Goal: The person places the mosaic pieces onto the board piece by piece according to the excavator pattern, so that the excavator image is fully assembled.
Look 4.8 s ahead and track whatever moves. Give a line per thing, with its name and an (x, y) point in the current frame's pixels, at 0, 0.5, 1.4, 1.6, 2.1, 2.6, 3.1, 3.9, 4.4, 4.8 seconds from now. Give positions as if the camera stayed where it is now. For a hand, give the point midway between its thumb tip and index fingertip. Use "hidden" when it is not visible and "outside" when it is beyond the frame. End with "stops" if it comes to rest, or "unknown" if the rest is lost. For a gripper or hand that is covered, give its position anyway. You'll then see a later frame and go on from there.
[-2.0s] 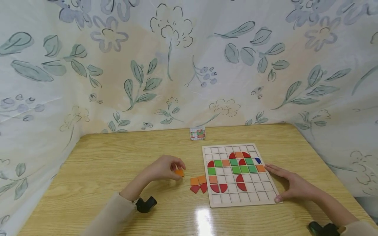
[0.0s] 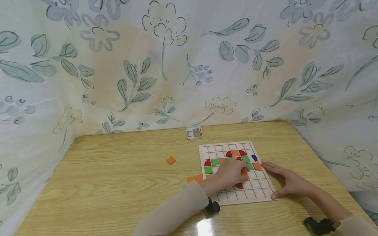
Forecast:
orange square tile: (171, 161) (171, 161) (171, 161) (171, 161) (170, 160) (169, 163) (169, 164) (179, 166) (208, 169) (234, 178)
left hand: (251, 176) (241, 190) (183, 164) (177, 157) (173, 158) (173, 164) (172, 165) (184, 167) (214, 172) (239, 180)

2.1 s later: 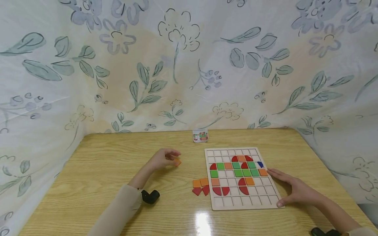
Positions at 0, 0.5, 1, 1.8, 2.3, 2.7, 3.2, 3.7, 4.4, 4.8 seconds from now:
orange square tile: (177, 162) (176, 164) (175, 165) (186, 167) (215, 172) (240, 182) (251, 188) stops
left hand: (180, 160) (180, 165) (179, 166) (190, 169) (220, 175) (245, 185) (257, 191) (259, 192) (259, 191) (242, 185)

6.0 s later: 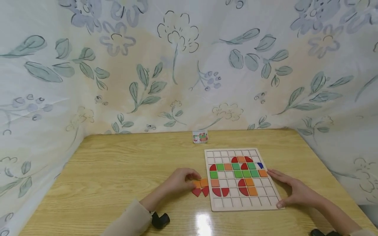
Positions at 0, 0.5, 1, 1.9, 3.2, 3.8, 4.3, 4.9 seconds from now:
orange square tile: (197, 184) (192, 179) (192, 179) (229, 177) (261, 180) (258, 182) stops
left hand: (199, 184) (195, 182) (197, 181) (235, 180) (264, 186) (261, 184) (230, 177) (207, 180)

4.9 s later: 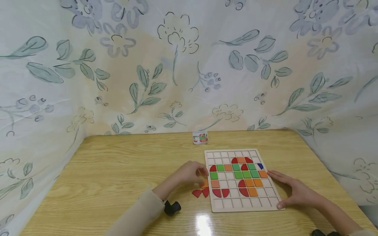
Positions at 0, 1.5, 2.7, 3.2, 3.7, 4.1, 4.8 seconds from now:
orange square tile: (204, 184) (197, 180) (228, 186) (247, 188) (260, 192) stops
left hand: (207, 181) (201, 181) (233, 187) (254, 191) (267, 195) (268, 195) (262, 191)

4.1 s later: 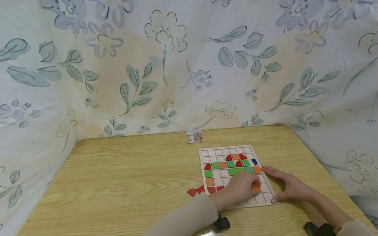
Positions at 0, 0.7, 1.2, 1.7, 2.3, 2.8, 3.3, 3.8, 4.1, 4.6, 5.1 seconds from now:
red quarter-circle tile: (201, 189) (201, 189) (201, 189) (201, 189) (191, 174) (192, 176) (191, 175) (193, 175) (192, 177) stops
left hand: (262, 191) (256, 187) (214, 179) (206, 190) (198, 177) (196, 177) (196, 177) (197, 177) (198, 175) (193, 181) (195, 178)

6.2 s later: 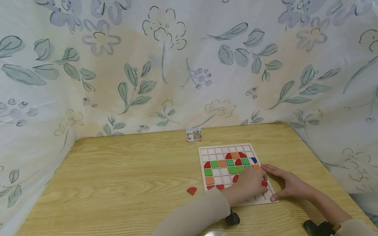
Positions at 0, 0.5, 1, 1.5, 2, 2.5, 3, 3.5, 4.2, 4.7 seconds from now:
red quarter-circle tile: (192, 191) (192, 191) (192, 191) (192, 191) (192, 191) (192, 189) (191, 189) (192, 190) (193, 179) (216, 177)
left hand: (269, 187) (269, 187) (268, 187) (240, 174) (203, 182) (197, 192) (197, 194) (196, 194) (198, 183) (222, 180)

